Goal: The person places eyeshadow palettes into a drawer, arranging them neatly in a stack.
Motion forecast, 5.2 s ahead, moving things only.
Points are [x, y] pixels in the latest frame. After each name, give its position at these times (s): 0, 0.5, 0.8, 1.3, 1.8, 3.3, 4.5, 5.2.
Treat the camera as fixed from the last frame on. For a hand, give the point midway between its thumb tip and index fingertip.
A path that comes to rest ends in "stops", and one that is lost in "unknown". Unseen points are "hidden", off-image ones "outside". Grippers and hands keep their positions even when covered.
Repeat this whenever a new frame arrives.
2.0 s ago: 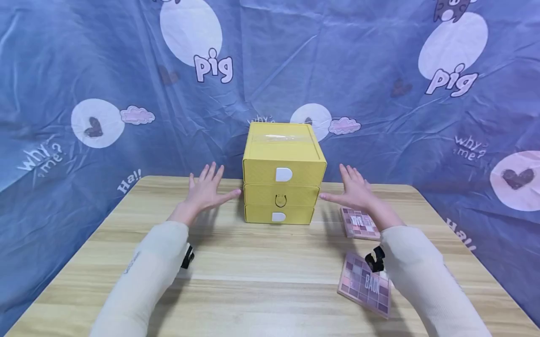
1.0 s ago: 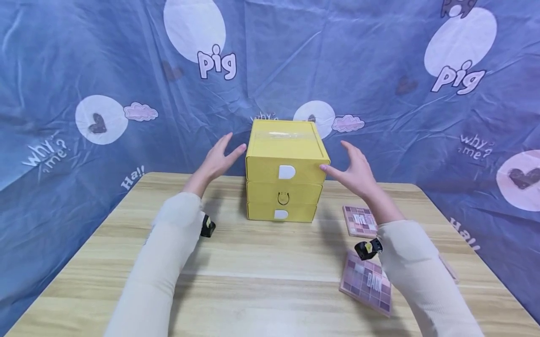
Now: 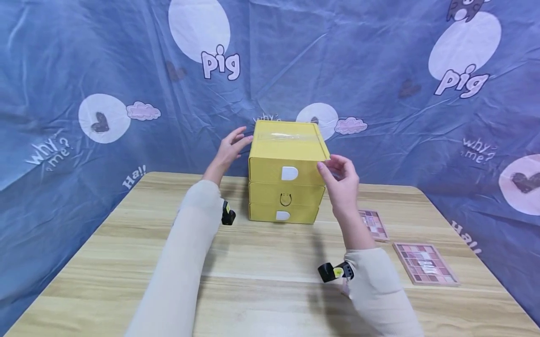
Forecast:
yellow drawer with white tab: [289, 171] [289, 171] [290, 172] [290, 173] [290, 175] [291, 184] [293, 195] [293, 200]
right hand: [331, 161] [307, 175] [297, 178] [297, 179] [298, 182] [299, 205] [303, 227] [304, 239]

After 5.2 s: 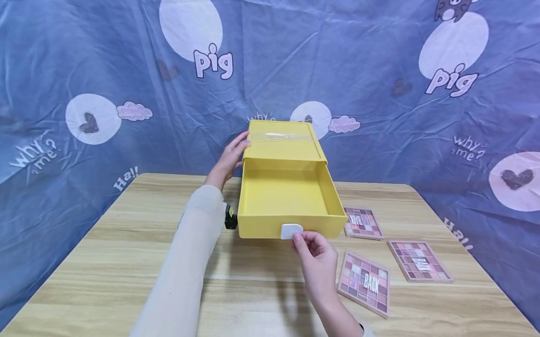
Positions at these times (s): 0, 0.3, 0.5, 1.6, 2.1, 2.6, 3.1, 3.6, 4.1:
right hand: [302, 238] [300, 240] [299, 241] [326, 256] [362, 264] [379, 276] [380, 283] [381, 289] [384, 290]

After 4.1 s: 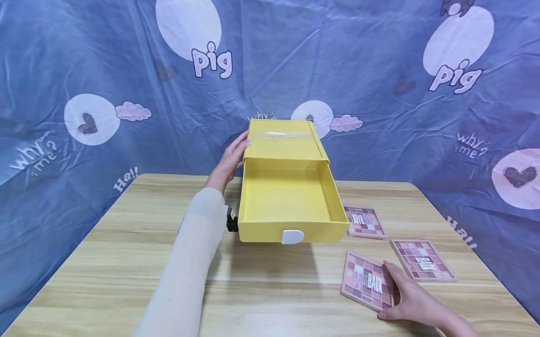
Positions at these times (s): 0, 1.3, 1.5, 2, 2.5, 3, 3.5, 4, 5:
pink eyeshadow palette: [368, 282] [373, 256] [377, 246] [389, 223] [391, 188] [369, 172] [329, 171] [294, 182] [268, 200]
right hand: [387, 290] [400, 262] [405, 252] [418, 228] [423, 191] [397, 173] [355, 170] [318, 180] [291, 196]

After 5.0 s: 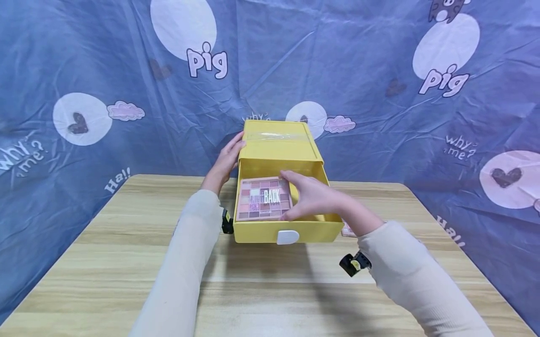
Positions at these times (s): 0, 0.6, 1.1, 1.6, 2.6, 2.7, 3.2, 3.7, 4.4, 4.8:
pink eyeshadow palette: [348, 230] [348, 230] [348, 230] [348, 230] [348, 230] [348, 230] [348, 230] [348, 230] [348, 230] [357, 219]
right hand: [286, 196] [284, 198] [282, 204] [282, 202] [332, 128] [346, 123] [378, 141] [371, 180] [371, 215] [368, 226]

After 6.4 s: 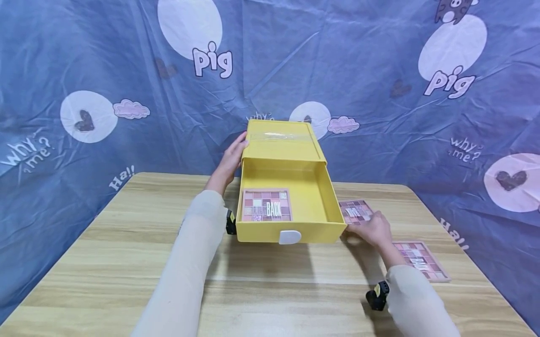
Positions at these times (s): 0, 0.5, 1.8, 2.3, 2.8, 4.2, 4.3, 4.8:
pink eyeshadow palette: [357, 213] [363, 198] [375, 158] [358, 151] [336, 156] [279, 191] [277, 195] [271, 201]
right hand: [369, 226] [375, 211] [393, 170] [376, 160] [352, 164] [301, 192] [298, 195] [293, 201]

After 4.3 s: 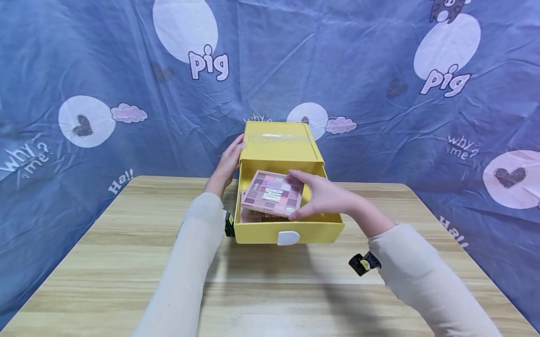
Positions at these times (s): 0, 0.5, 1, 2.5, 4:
pink eyeshadow palette: [273, 195] [268, 202] stops
right hand: [295, 195] [289, 201] [284, 206] [338, 169] [424, 233]

